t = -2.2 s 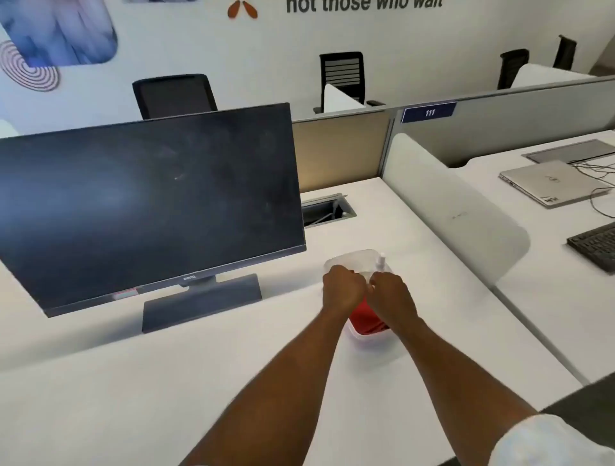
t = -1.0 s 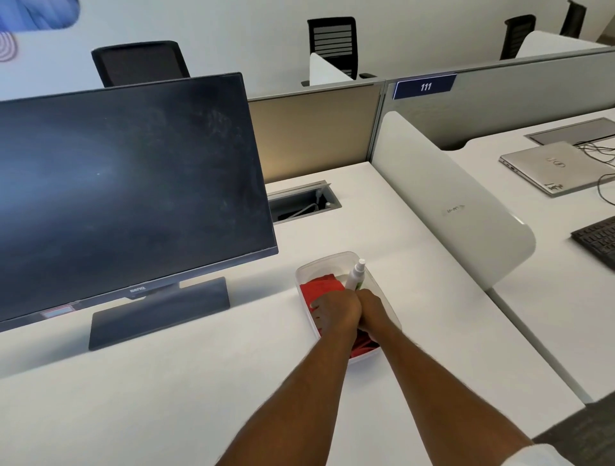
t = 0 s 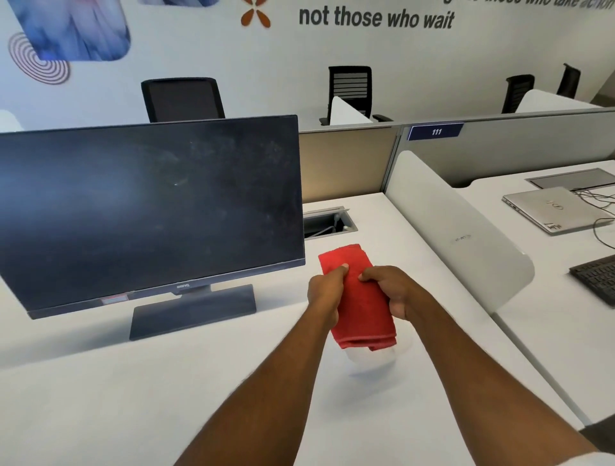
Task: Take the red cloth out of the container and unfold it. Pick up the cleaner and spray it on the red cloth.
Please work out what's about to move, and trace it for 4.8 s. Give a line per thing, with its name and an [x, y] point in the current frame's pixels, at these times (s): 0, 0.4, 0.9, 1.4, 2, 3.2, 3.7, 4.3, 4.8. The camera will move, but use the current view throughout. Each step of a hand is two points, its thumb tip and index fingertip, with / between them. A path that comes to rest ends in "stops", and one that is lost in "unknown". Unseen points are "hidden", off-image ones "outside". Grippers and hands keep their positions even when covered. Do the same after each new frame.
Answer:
red cloth: [358, 298] [301, 317] [264, 368] [261, 378] [261, 368] stops
small white spray bottle: [375, 290] [375, 290] [375, 290] [375, 290] [375, 290] [368, 283] [364, 272] [315, 262] [276, 342]
left hand: [346, 265]/[343, 275] [289, 291]/[287, 295] [247, 346]/[249, 342] [252, 354]/[239, 353] [279, 287]/[274, 282] [365, 286]/[363, 274] [366, 264]/[370, 268] [329, 264]/[318, 250] [263, 338]/[272, 336]
right hand: [357, 279]/[354, 281] [307, 298]/[307, 293] [270, 343]/[276, 341] [269, 359]/[281, 356] [295, 286]/[306, 281] [375, 277]/[371, 277] [372, 253]/[374, 247] [310, 233]/[316, 234] [259, 319]/[258, 298]

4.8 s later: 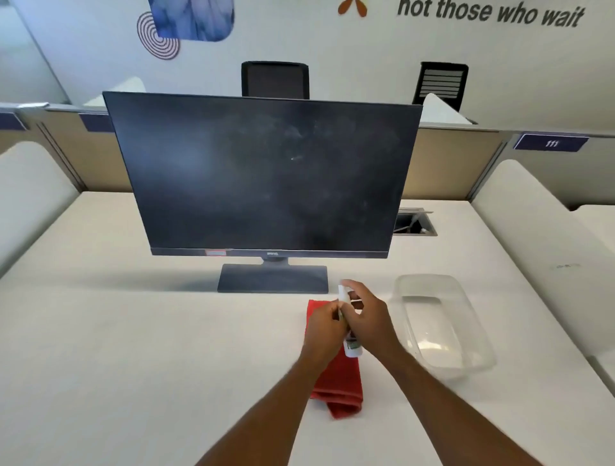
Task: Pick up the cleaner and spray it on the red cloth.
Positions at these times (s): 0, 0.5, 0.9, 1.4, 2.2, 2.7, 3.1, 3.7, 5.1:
red cloth: [337, 365] [334, 355] [333, 355] stops
small white spray bottle: [350, 325] [358, 345] [350, 328] [354, 322] [346, 338] [359, 345] [360, 344] [370, 330] [368, 315]
left hand: [343, 318]/[351, 318] [335, 355]/[316, 312] [339, 362]/[313, 313] [327, 353]/[311, 311] [325, 357]/[306, 310] [326, 356]/[305, 310] [333, 361]/[308, 311] [334, 358]/[307, 310] [324, 350]/[304, 310]
right hand: [342, 299]/[343, 279] [354, 325]/[349, 312] [342, 327]/[342, 308] [342, 320]/[348, 303] [334, 331]/[335, 319] [350, 338]/[351, 327] [345, 331]/[348, 321] [359, 313]/[367, 293] [344, 341]/[364, 340]

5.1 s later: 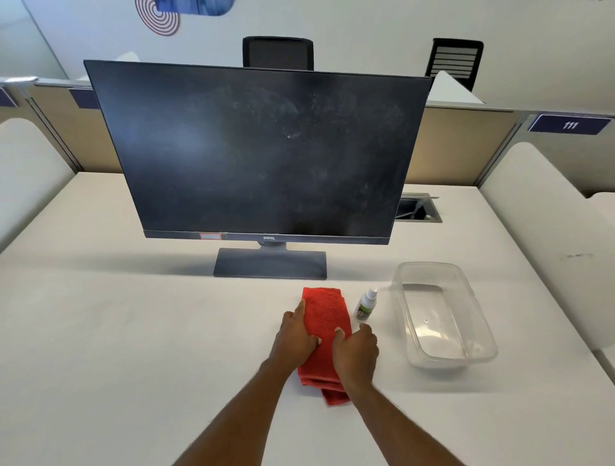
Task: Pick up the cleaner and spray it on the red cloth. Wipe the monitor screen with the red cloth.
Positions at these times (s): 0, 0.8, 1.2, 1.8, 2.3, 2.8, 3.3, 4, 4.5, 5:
red cloth: [325, 342] [290, 291] [287, 246] [268, 99] [171, 102] [182, 105] [138, 99] [232, 106] [277, 113] [255, 106]
left hand: [320, 337]/[301, 296] [282, 273]/[286, 259] [274, 219]/[281, 218] [48, 24]/[51, 46] [82, 47]/[110, 72] [91, 54]/[109, 67] [88, 49]/[114, 70] [92, 45]/[111, 71] [153, 47]/[143, 78] [214, 49]/[211, 81]
right hand: [340, 329]/[361, 328] [293, 264]/[292, 260] [292, 222]/[288, 224] [247, 124]/[264, 93] [151, 120]/[159, 79] [168, 122]/[177, 91] [104, 112]/[94, 65] [208, 122]/[228, 89] [258, 131]/[277, 102] [236, 127]/[243, 91]

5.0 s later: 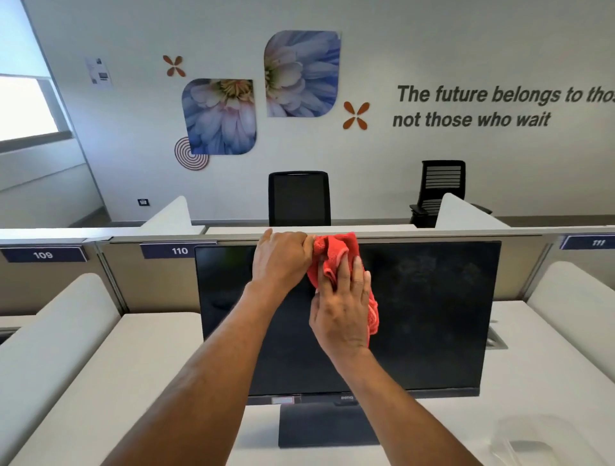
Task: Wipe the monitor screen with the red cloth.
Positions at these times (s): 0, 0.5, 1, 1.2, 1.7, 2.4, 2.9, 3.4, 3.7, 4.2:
red cloth: [341, 273] [372, 288] [440, 281] [384, 283] [473, 279] [492, 277] [474, 297] [476, 305] [486, 279] [484, 312]
left hand: [310, 233]/[305, 257] [332, 241]/[322, 240] [330, 236]/[319, 253] [351, 235]/[342, 254] [357, 234]/[345, 255] [370, 230]/[363, 251] [371, 232]/[362, 257] [416, 234]/[409, 243] stops
right hand: [323, 292]/[330, 261] [354, 306]/[362, 272] [419, 292]/[434, 263] [360, 299]/[362, 268] [452, 288]/[467, 263] [477, 292]/[487, 259] [461, 318]/[466, 284] [460, 327]/[469, 295] [474, 296]/[482, 267] [470, 333]/[479, 301]

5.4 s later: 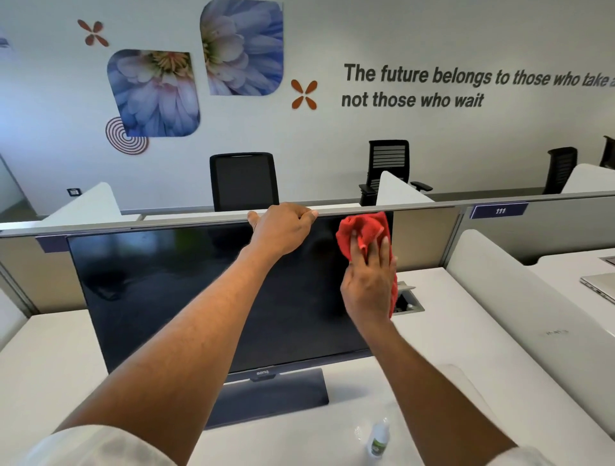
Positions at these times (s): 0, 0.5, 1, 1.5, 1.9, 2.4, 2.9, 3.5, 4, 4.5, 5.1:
red cloth: [367, 248] [318, 314] [292, 285] [354, 276] [313, 289] [259, 300] [322, 271] [331, 271] [244, 285] [191, 300] [193, 293]
left hand: [311, 205]/[312, 220] [312, 206]/[307, 224] [224, 208]/[219, 229] [224, 210]/[223, 229] [225, 210]/[226, 224] [223, 211]/[226, 226] [194, 214]/[199, 226] [195, 214]/[202, 223] [172, 219]/[181, 229] [155, 221]/[165, 226] [86, 227]/[95, 233]
right hand: [352, 267]/[357, 233] [310, 334]/[300, 302] [272, 300]/[274, 268] [335, 284]/[350, 261] [305, 311]/[307, 280] [238, 318]/[236, 284] [302, 286]/[316, 261] [315, 291]/[326, 264] [233, 312]/[236, 278] [166, 316]/[166, 283] [175, 309]/[173, 272]

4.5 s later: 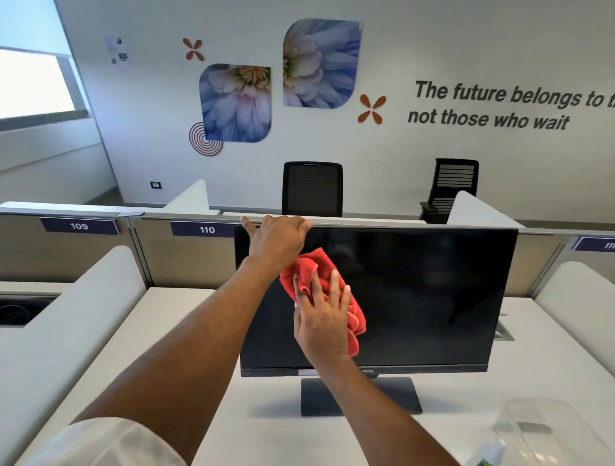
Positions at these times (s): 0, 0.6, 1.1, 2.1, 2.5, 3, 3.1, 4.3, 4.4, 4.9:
red cloth: [323, 293] [325, 287] [322, 285] [291, 284] [368, 295] [277, 305] [275, 301] [282, 299] [283, 321] [337, 301]
left hand: [306, 219]/[304, 225] [251, 218]/[249, 224] [250, 219]/[251, 231] [240, 217]/[250, 240] [238, 217]/[252, 234] [228, 233]/[246, 252] [230, 243]/[248, 262] [234, 259]/[251, 273] [234, 258]/[251, 273] [231, 244]/[243, 261]
right hand: [301, 304]/[303, 274] [308, 298]/[310, 266] [298, 291]/[326, 263] [286, 298]/[283, 266] [361, 291]/[381, 272] [260, 314]/[251, 285] [254, 309]/[243, 280] [263, 310]/[251, 280] [260, 335]/[247, 304] [334, 313]/[332, 283]

